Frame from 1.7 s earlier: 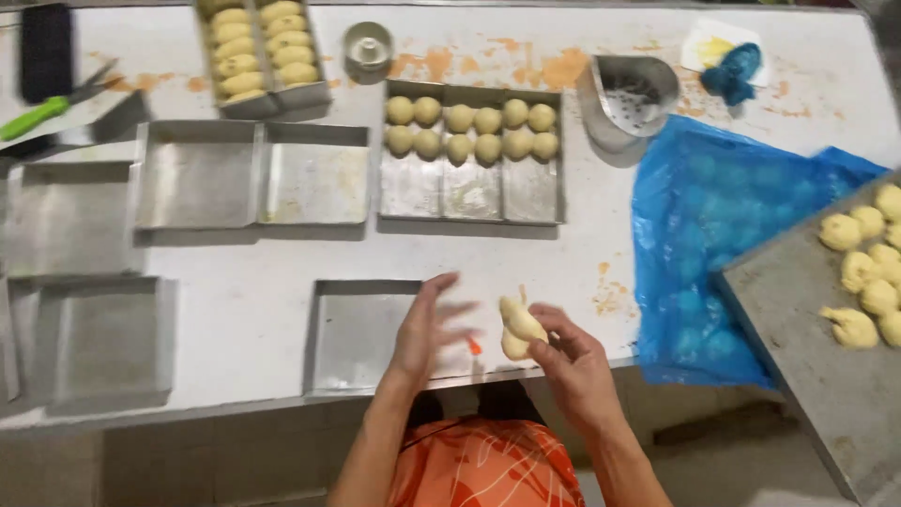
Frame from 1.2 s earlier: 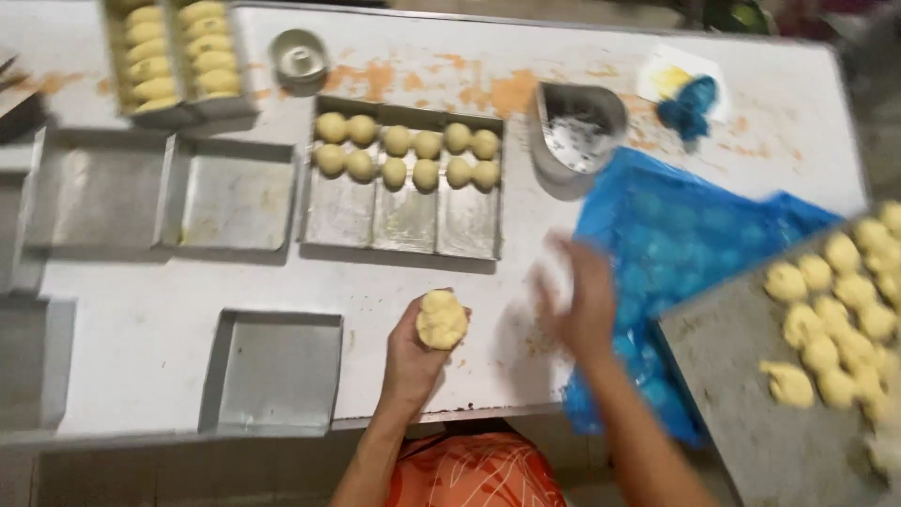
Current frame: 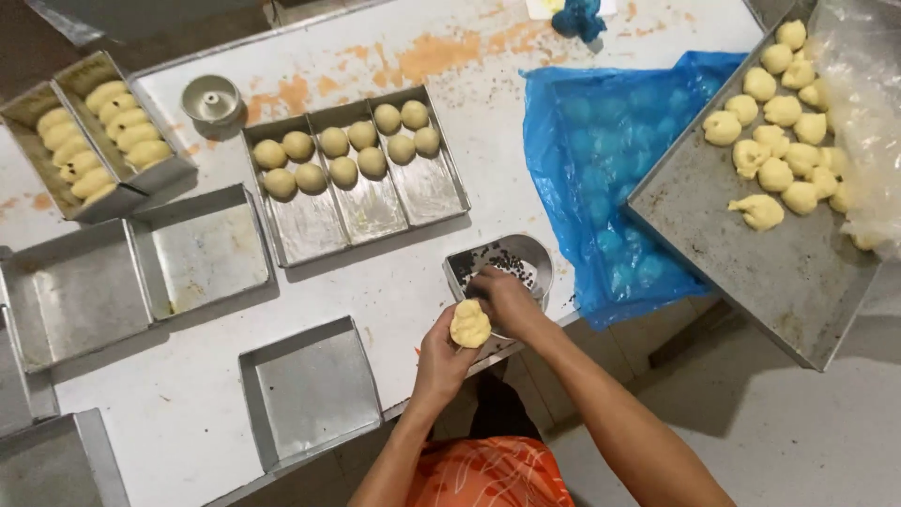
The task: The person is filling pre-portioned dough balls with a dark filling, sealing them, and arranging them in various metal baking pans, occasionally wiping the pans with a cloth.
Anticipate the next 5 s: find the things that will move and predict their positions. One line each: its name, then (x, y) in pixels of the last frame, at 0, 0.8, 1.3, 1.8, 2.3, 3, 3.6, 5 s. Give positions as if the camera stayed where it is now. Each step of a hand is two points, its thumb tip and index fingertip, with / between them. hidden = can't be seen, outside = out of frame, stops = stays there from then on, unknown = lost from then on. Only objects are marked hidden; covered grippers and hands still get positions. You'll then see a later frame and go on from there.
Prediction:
yellow dough ball: (470, 324) (504, 297) (491, 310) (471, 323) (469, 338) (500, 339) (441, 383) (419, 384)
left hand: (489, 340)/(477, 302) (524, 310)/(502, 275) (526, 320)/(504, 289) (469, 343)/(468, 306) (456, 348)/(466, 309) (539, 385)/(490, 305) (440, 390)/(432, 363) (431, 396)/(420, 365)
right hand: (475, 303)/(470, 295) (512, 294)/(507, 284) (502, 300)/(500, 293) (474, 336)/(493, 298) (487, 337)/(484, 325) (508, 362)/(493, 324) (447, 389)/(432, 362) (462, 400)/(438, 351)

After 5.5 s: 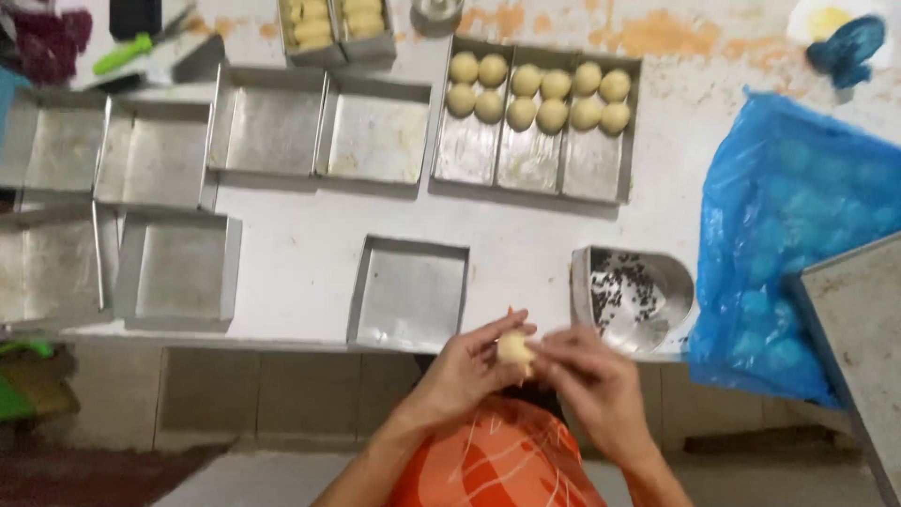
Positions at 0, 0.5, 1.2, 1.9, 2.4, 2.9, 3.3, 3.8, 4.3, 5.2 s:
yellow dough ball: (514, 351) (448, 285) (458, 276) (458, 276) (458, 276) (458, 276) (458, 276) (462, 294) (335, 240) (342, 273)
square metal baking pan: (410, 294) (410, 294) (410, 294) (424, 318) (438, 324) (424, 304) (428, 301) (414, 280) (434, 289) (448, 272)
left hand: (524, 369)/(531, 321) (470, 290)/(447, 260) (408, 275)/(399, 263) (483, 337)/(461, 328) (488, 385)/(485, 382) (448, 352)/(449, 342) (449, 293)/(432, 267) (486, 302)/(473, 290) (321, 229)/(327, 221) (361, 261)/(340, 240)
right hand: (536, 368)/(529, 344) (637, 338)/(635, 298) outside unknown

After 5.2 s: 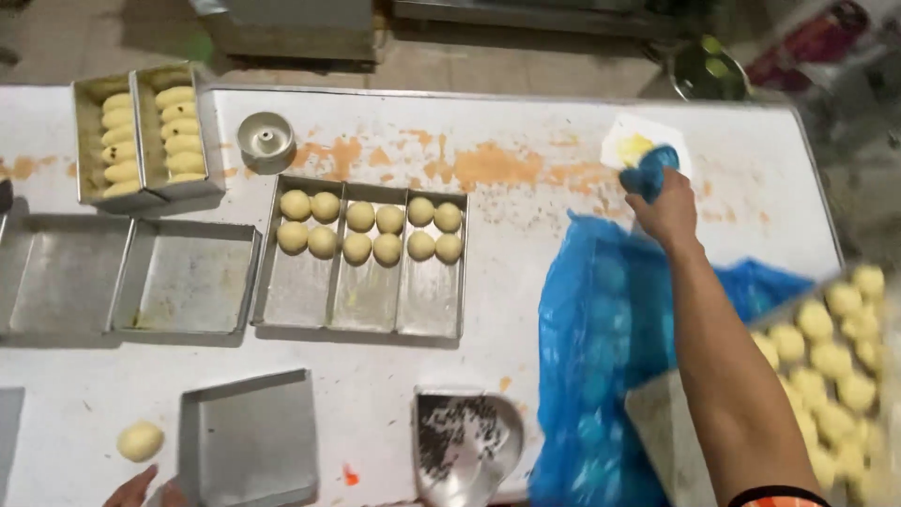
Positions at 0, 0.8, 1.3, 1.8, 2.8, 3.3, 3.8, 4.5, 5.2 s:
yellow dough ball: (139, 441) (139, 441) (139, 441) (139, 441) (139, 441) (139, 441) (139, 441) (139, 441) (281, 432)
square metal baking pan: (249, 442) (249, 442) (273, 446) (257, 454) (257, 461) (258, 461) (262, 453) stops
crumpled blue cloth: (649, 172) (424, 309) (257, 410) (325, 447) (370, 394) (352, 397) (400, 450) (550, 296) (655, 187)
left hand: (152, 435)/(126, 412) outside/(164, 504) (223, 440)/(221, 411) (219, 446)/(224, 417) (230, 435)/(227, 404) (228, 436)/(225, 403) (216, 438)/(206, 410) (141, 501)/(112, 488) (294, 443)/(285, 417)

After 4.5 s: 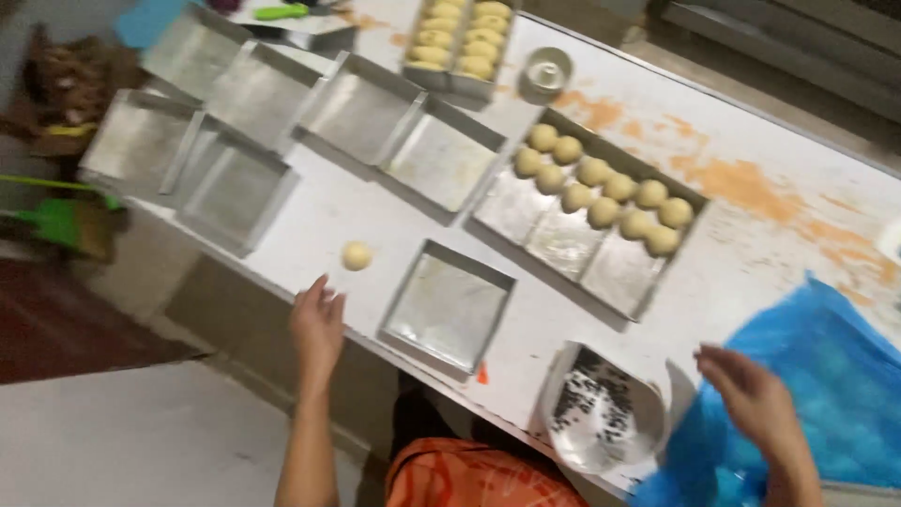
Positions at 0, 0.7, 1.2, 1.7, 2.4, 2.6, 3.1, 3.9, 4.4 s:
yellow dough ball: (356, 255) (464, 305) (482, 297) (499, 290) stops
yellow dough ball: outside outside outside outside (587, 417) (516, 376) (570, 421) (513, 432) (536, 415)
square metal baking pan: (449, 308) (449, 308) (444, 290) (451, 298) stops
crumpled blue cloth: (754, 335) outside stops
left hand: (339, 296)/(328, 276) (467, 320)/(470, 296) (485, 302)/(504, 282) unknown
right hand: (712, 367)/(706, 356) (482, 382)/(488, 363) (461, 362)/(463, 351) outside (601, 426)/(628, 401) (532, 394)/(543, 364) (593, 427)/(583, 415) (505, 446)/(510, 425) (512, 476)/(541, 434)

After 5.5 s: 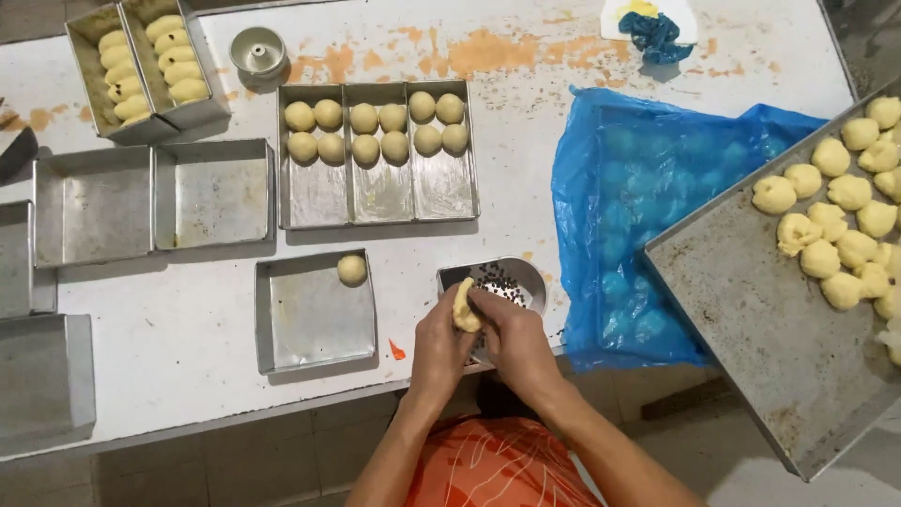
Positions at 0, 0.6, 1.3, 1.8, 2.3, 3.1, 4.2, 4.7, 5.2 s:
yellow dough ball: (465, 306) (448, 321) (444, 323) (464, 310) (464, 331) (440, 322) (347, 366) (349, 378) (341, 381)
left hand: (484, 326)/(472, 286) (483, 351)/(465, 306) (476, 355)/(449, 309) (488, 339)/(471, 292) (494, 346)/(489, 311) (454, 348)/(450, 288) (364, 368)/(366, 343) (366, 383)/(367, 362) (343, 387)/(349, 359)
right hand: (480, 320)/(463, 296) (466, 334)/(459, 323) (468, 322)/(462, 311) (487, 318)/(481, 312) (485, 344)/(477, 336) (456, 352)/(447, 318) (371, 378)/(357, 357) (366, 386)/(351, 367) (359, 403)/(351, 346)

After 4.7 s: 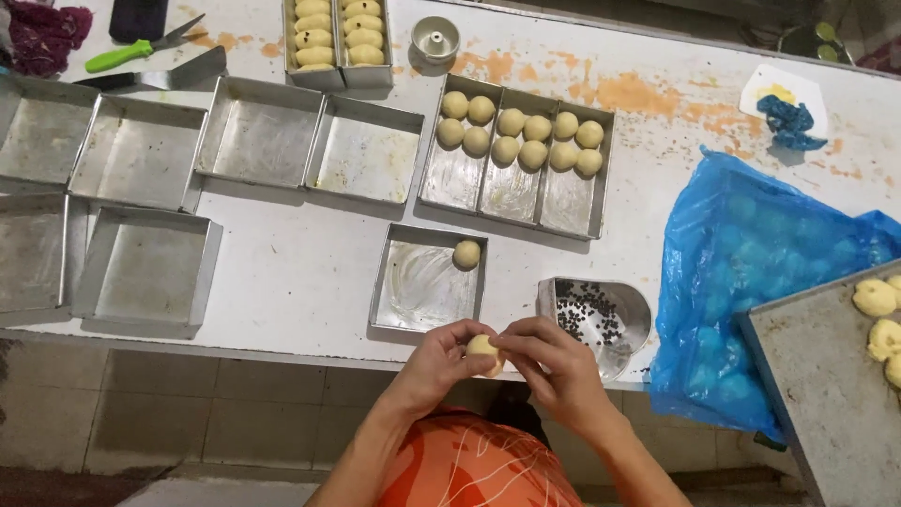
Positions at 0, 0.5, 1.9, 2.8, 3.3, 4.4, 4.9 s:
yellow dough ball: (484, 353) (472, 356) hidden (420, 249) stops
yellow dough ball: hidden hidden outside (619, 349) (537, 339) (563, 350) (574, 333)
left hand: (497, 362)/(496, 344) (482, 359)/(487, 335) (521, 301)/(515, 272) (554, 303)/(570, 336) (510, 291)/(503, 319) (541, 374)/(533, 336) (566, 360)/(564, 313)
right hand: (503, 365)/(493, 343) (500, 377)/(506, 323) outside (584, 358)/(574, 326) (519, 339)/(518, 322) (507, 404)/(549, 346) (566, 368)/(563, 309)

